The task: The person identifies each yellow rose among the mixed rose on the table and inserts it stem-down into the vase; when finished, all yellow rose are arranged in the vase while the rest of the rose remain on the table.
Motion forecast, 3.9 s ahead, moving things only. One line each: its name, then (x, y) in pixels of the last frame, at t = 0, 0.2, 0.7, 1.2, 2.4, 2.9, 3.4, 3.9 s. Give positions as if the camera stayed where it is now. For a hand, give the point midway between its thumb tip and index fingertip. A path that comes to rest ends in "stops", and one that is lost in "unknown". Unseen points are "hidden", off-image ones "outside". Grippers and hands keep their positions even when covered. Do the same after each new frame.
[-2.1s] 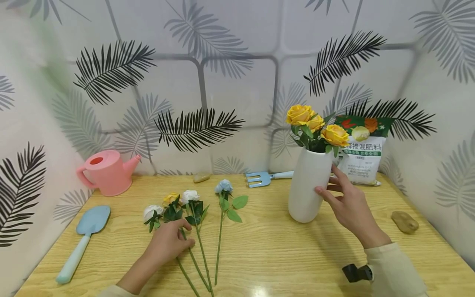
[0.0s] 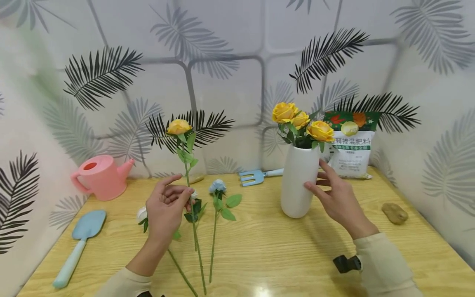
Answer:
yellow rose: (186, 157) (200, 153) (244, 138) (283, 108) (308, 60) (314, 65) (320, 82) (325, 110)
left hand: (193, 179) (205, 176) (241, 165) (279, 145) (301, 100) (306, 100) (310, 117) (309, 136)

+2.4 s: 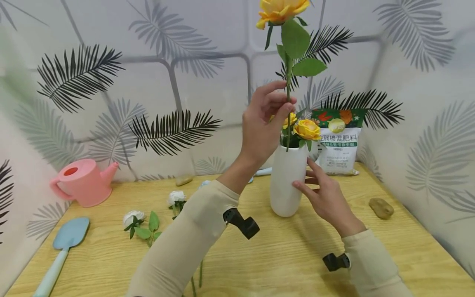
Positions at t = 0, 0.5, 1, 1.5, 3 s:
yellow rose: (289, 58) (295, 63) (301, 80) (307, 109) (292, 134)
left hand: (287, 99) (291, 99) (296, 116) (296, 135) (288, 143)

